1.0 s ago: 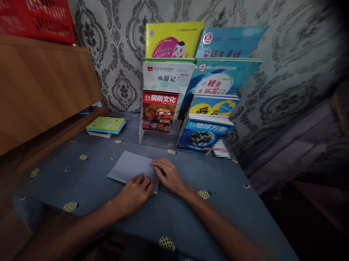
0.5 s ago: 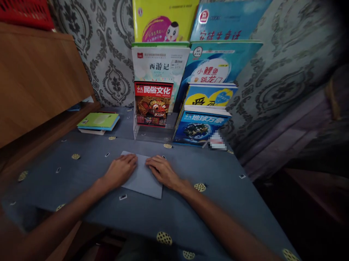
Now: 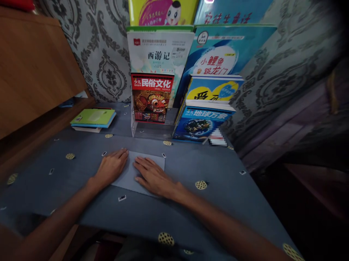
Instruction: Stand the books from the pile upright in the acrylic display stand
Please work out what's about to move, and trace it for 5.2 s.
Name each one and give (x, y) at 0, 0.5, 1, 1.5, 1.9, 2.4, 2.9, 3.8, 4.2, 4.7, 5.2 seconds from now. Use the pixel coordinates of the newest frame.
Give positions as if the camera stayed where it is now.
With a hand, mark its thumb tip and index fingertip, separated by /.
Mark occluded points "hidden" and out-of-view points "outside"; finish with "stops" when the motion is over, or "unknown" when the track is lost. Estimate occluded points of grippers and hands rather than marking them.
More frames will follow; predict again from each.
grey notebook: (136, 173) (137, 173) (137, 172) (137, 166) (145, 165) (151, 159) (156, 161) (157, 165) stops
left hand: (125, 157)/(129, 153) (128, 160)/(130, 155) (139, 193)/(141, 177) (136, 180)/(138, 179) (135, 165)/(133, 173) (142, 148)/(132, 160) (144, 146)/(140, 152) (144, 151)/(147, 146) stops
right hand: (134, 179)/(131, 165) (156, 172)/(153, 158) (156, 172)/(153, 159) (160, 166)/(154, 164) (158, 170)/(158, 168) (166, 165)/(165, 158) (170, 157)/(168, 162) (157, 155)/(151, 150) (159, 151)/(155, 143) (157, 170)/(159, 153) (149, 192)/(146, 170)

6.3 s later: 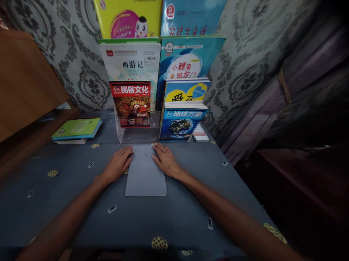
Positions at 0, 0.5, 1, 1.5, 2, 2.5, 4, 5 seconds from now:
grey notebook: (146, 170) (136, 177) (134, 176) (135, 176) (135, 176) (140, 168) (139, 166) (131, 141)
left hand: (132, 157)/(135, 154) (140, 156)/(139, 157) (160, 167)/(154, 164) (159, 164)/(154, 164) (119, 204)/(135, 178) (146, 195)/(146, 181) (127, 155)/(130, 153) (114, 139)/(117, 137)
right hand: (153, 157)/(152, 147) (162, 148)/(157, 146) (164, 149)/(158, 150) (164, 148)/(159, 151) (164, 150)/(158, 152) (163, 150)/(157, 151) (153, 165)/(152, 149) (144, 143)/(141, 142)

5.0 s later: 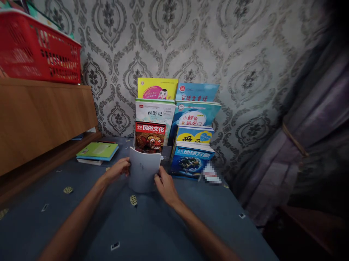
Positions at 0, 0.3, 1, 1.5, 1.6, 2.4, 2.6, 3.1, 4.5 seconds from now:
grey notebook: (145, 170) (145, 152) (149, 132) (148, 138) (149, 140) stops
left hand: (131, 166)/(132, 164) (130, 147)/(131, 147) (136, 133)/(138, 130) (136, 135)/(136, 137) (136, 137)/(136, 137) (137, 140)/(137, 137) stops
right hand: (156, 174)/(153, 173) (158, 154)/(155, 150) (163, 138)/(162, 139) (161, 141)/(159, 136) (161, 142)/(159, 135) (158, 144)/(161, 133) stops

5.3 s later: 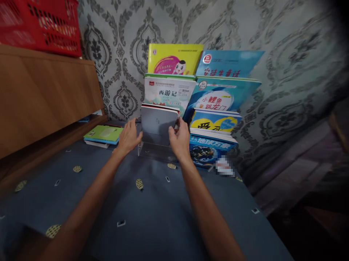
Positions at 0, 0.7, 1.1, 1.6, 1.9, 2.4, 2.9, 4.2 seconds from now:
green paperback with a boy on the cover: (104, 133) (104, 134) (103, 137) (101, 145) (100, 156) (108, 178) (120, 189) (121, 193)
left hand: (140, 132)/(136, 119) (121, 144)/(113, 136) (108, 148)/(109, 143) (106, 157)/(109, 154) (107, 169)/(111, 167) (122, 191)/(127, 185) (130, 191)/(131, 187) (118, 218)/(126, 190)
right hand: (170, 127)/(175, 114) (179, 121)/(186, 106) (184, 119)/(189, 102) (184, 120)/(183, 104) (165, 128)/(163, 114) (132, 179)/(125, 174) (142, 187)/(135, 181) (145, 196)/(145, 180)

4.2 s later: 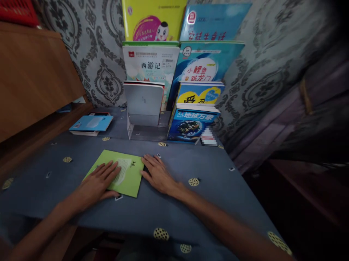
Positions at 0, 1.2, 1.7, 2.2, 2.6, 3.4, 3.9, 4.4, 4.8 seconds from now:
green paperback with a boy on the cover: (116, 173) (135, 159) (144, 168) (145, 171) (145, 171) (137, 177) (139, 176) stops
left hand: (117, 194)/(121, 170) (115, 140)/(117, 152) (133, 152)/(128, 160) (133, 153)/(135, 151) (132, 155)/(135, 151) (138, 150)/(144, 146) (165, 169)/(160, 164) stops
right hand: (140, 172)/(139, 159) (149, 165)/(151, 172) (157, 166)/(160, 171) (158, 158)/(162, 168) (136, 162)/(132, 152) (167, 154)/(162, 151) (171, 151)/(165, 151) (172, 150)/(166, 151) (177, 148)/(170, 148)

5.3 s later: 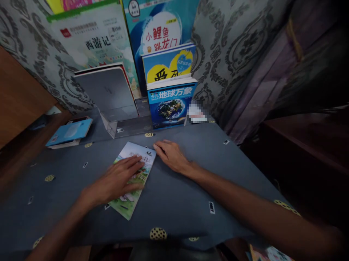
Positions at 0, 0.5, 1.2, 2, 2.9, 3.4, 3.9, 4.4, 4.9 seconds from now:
green paperback with a boy on the cover: (129, 177) (126, 171) (129, 159) (128, 159) (128, 160) (130, 161) (125, 165) (121, 166) (120, 164)
left hand: (141, 184)/(146, 164) (124, 199)/(133, 172) (134, 183)/(139, 169) (132, 182)/(139, 169) (133, 181)/(138, 169) (122, 166)/(120, 156) (125, 162)/(122, 152) (141, 163)/(136, 149) (144, 158)/(140, 154)
right hand: (153, 145)/(153, 152) (150, 146)/(145, 144) (144, 157)/(137, 158) (143, 159)/(142, 166) (138, 181)/(144, 188) (143, 164)/(141, 168) (137, 189)/(130, 189) (153, 146)/(148, 140) (153, 144)/(147, 142)

